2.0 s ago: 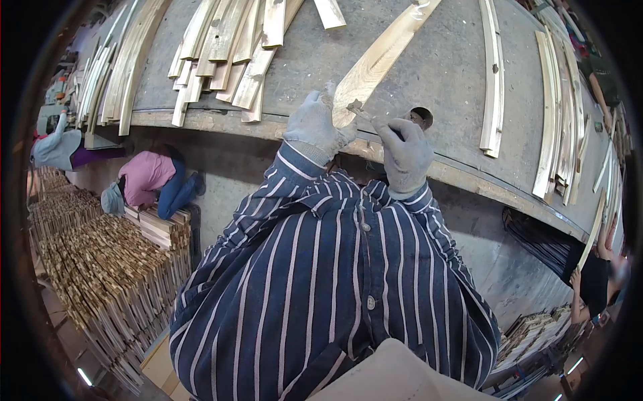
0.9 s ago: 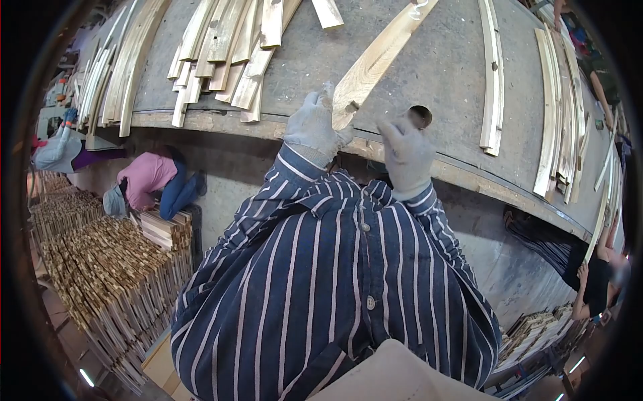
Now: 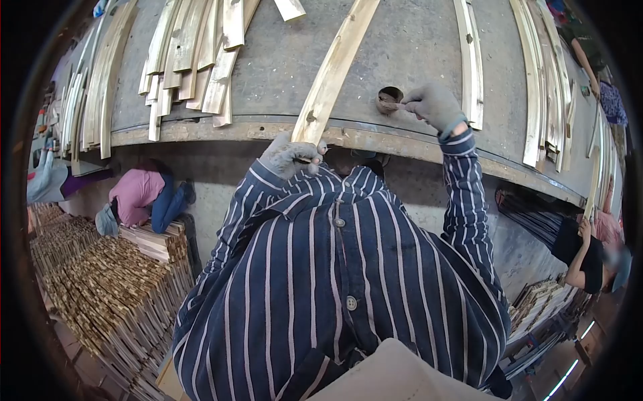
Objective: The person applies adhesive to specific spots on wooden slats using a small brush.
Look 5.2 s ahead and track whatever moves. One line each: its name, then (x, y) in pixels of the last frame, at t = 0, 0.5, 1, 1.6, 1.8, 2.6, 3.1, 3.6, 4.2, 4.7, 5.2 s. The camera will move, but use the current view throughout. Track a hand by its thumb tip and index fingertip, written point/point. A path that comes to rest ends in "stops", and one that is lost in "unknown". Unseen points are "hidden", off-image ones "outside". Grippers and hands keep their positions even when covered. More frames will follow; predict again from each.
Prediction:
pale wooden slat: (340, 56) (333, 52) (328, 51) (329, 47) (327, 50) (330, 50) (370, 57) (448, 39) (458, 28) (454, 18) (454, 54)
brownish wooden slat with chalk mark: (192, 18) (192, 18) (192, 18) (192, 18) (192, 18) (192, 18) (192, 18) (192, 18) (192, 18) (188, 0) (188, 22)
small thin applicator tool: (398, 105) (331, 119) (322, 126) (321, 119) (325, 114) (321, 123) (372, 57) (435, 52) hidden hidden (416, 69)
left hand: (316, 150)/(321, 143) (314, 153)/(323, 143) (311, 148)/(322, 140) (310, 147)/(319, 140) (311, 148)/(319, 142) (312, 147)/(320, 147) (351, 152)/(316, 101) (363, 149)/(334, 94) (338, 136)/(309, 90) (222, 16)/(206, 6) (219, 67)/(220, 57)
right hand: (405, 105)/(406, 103) (351, 130)/(347, 118) (345, 137)/(339, 129) (345, 132)/(335, 121) (344, 130)/(334, 119) (341, 134)/(334, 124) (371, 69)/(378, 82) (441, 61)/(451, 64) (458, 53)/(462, 54) (452, 61)/(473, 51) (429, 78)/(428, 75)

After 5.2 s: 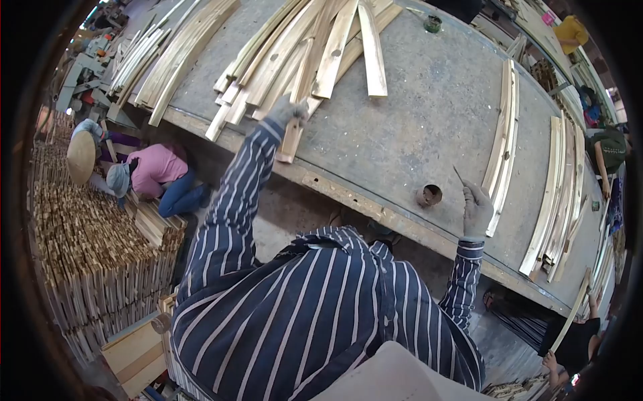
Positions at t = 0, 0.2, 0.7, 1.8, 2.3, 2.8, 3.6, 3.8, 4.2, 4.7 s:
brownish wooden slat with chalk mark: (310, 62) (320, 97) (411, 181) (436, 190) (438, 187) (456, 180) (443, 177) (432, 170) (429, 172) (420, 167)
small thin applicator tool: (460, 177) (453, 183) (450, 195) (394, 207) (403, 218) (433, 195) (438, 208) (427, 217) (412, 214) (405, 206)
left hand: (305, 109)/(307, 100) (302, 173)/(310, 158) (362, 196)/(369, 197) (396, 157)/(415, 172) (399, 162)/(416, 177) (413, 172)/(414, 185) (413, 177)/(407, 175) (401, 186)/(384, 166) (402, 162)/(397, 167) (380, 137)/(395, 152)
right hand: (467, 188)/(467, 185) (461, 194)/(459, 190) (459, 199)/(461, 195) (408, 220)/(406, 211) (418, 240)/(414, 224) (441, 196)/(441, 195) (446, 216)/(443, 217) (436, 224)/(434, 227) (420, 222)/(416, 220) (414, 215)/(411, 209)

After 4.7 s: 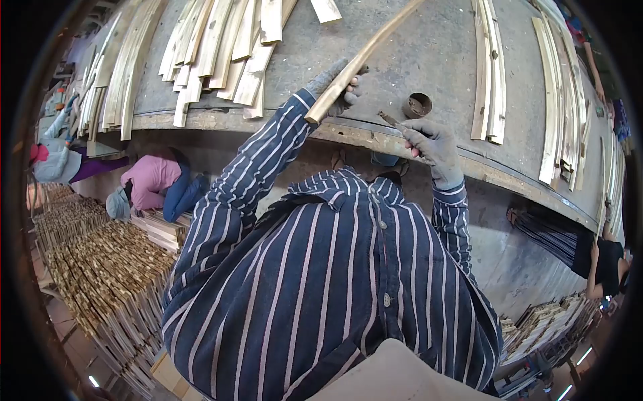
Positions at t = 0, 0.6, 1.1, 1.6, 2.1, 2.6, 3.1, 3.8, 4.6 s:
brownish wooden slat with chalk mark: (370, 47) (360, 40) (383, 50) (388, 52) (394, 55) stops
small thin applicator tool: (393, 122) (390, 119) (360, 105) (367, 108) (374, 117) (373, 108) (377, 119) (375, 115) (376, 110)
left hand: (343, 59)/(366, 69) (344, 67)/(347, 77) (347, 64)/(371, 74) (352, 66)/(378, 77) (360, 70)/(380, 84) stops
right hand: (406, 130)/(401, 125) (403, 128)/(398, 123) (379, 125)/(372, 107) (394, 136)/(384, 119) (404, 140)/(393, 123) (392, 130)/(386, 114) (399, 144)/(391, 130) (393, 137)/(386, 122) (392, 132)/(387, 115)

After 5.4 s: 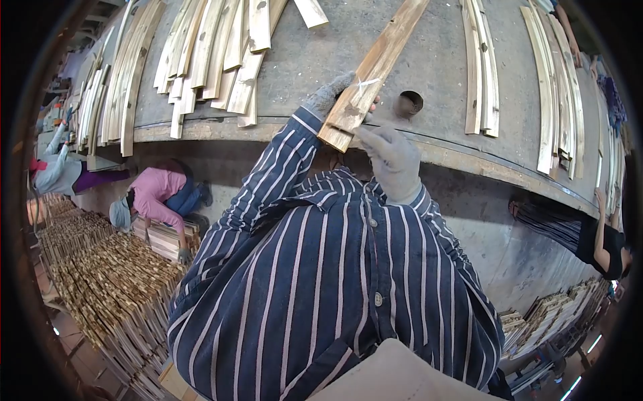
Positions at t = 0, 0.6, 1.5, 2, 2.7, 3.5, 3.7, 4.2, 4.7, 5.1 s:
brownish wooden slat with chalk mark: (382, 58) (345, 69) (335, 79) (334, 81) (335, 81) (330, 80) (329, 80) (329, 80) (341, 71) (342, 72)
small thin applicator tool: (347, 131) (395, 82) (361, 73) (354, 72) (360, 68) (344, 74) (343, 71) (342, 71) (427, 91) (415, 104)
left hand: (345, 70)/(372, 84) (313, 136)/(313, 100) (295, 161)/(304, 132) (294, 164)/(298, 127) (293, 162)/(298, 125) (286, 156)/(301, 134) (286, 155)/(301, 137) (286, 155)/(301, 136) (291, 160)/(293, 120) (289, 159)/(296, 121)
right hand: (371, 142)/(359, 128) (405, 99)/(401, 90) (380, 92)/(369, 79) (374, 84)/(361, 72) (377, 80)/(365, 70) (355, 87)/(350, 75) (355, 88)/(350, 77) (355, 85)/(347, 73) (439, 96)/(436, 93) (420, 104)/(421, 102)

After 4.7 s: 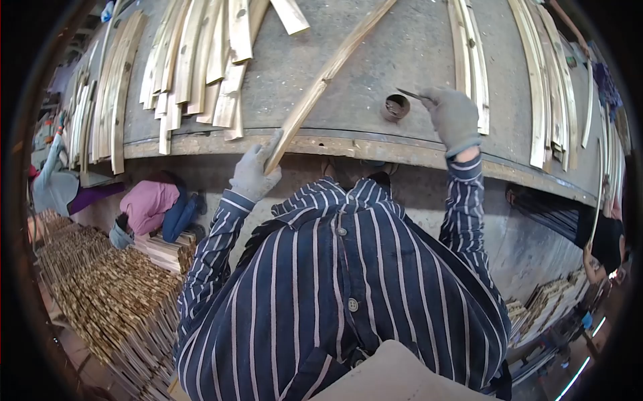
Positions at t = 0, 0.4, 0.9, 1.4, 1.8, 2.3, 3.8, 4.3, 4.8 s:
small thin applicator tool: (413, 95) (401, 107) (372, 94) (355, 81) (342, 89) (346, 78) (335, 85) (341, 79) (340, 79)
left hand: (279, 173)/(278, 133) (277, 172)/(281, 134) (276, 174)/(281, 135) (276, 175)/(280, 134) (266, 169)/(275, 130) (272, 175)/(276, 135) (273, 173)/(277, 133) (265, 170)/(274, 130) (263, 169)/(271, 129)
right hand: (425, 100)/(422, 97) (406, 107)/(408, 105) (381, 100)/(379, 96) (370, 93)/(362, 83) (362, 98)/(353, 88) (360, 91)/(355, 84) (350, 99)/(345, 90) (355, 92)/(349, 84) (350, 93)/(343, 84)

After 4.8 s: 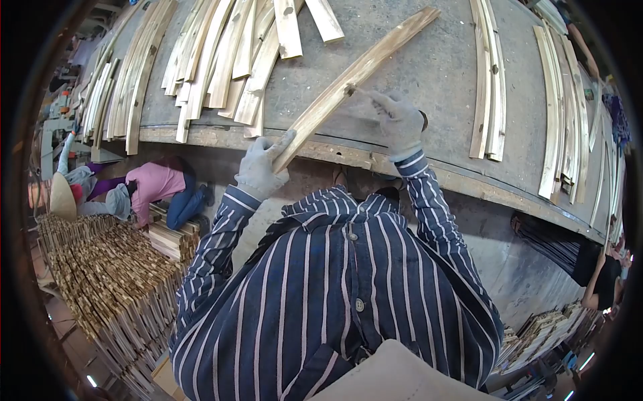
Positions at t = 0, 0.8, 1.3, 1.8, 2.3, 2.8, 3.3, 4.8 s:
brownish wooden slat with chalk mark: (342, 88) (342, 94) (342, 93) (344, 89) (343, 94) (339, 98) (342, 95) (354, 80)
small thin applicator tool: (366, 92) (354, 98) (364, 95) (368, 87) (361, 92) (358, 94) (368, 94) (337, 140)
left hand: (280, 171)/(292, 132) (288, 176)/(296, 139) (288, 178)/(296, 142) (285, 173)/(293, 135) (288, 176)/(298, 141) (292, 179)/(301, 148) (307, 145)/(320, 140) (340, 165)/(341, 159)
right hand: (374, 107)/(369, 98) (368, 109)/(365, 99) (375, 106)/(369, 97) (380, 97)/(376, 90) (376, 101)/(375, 93) (369, 104)/(368, 96) (375, 111)/(371, 103) (359, 148)/(351, 141)

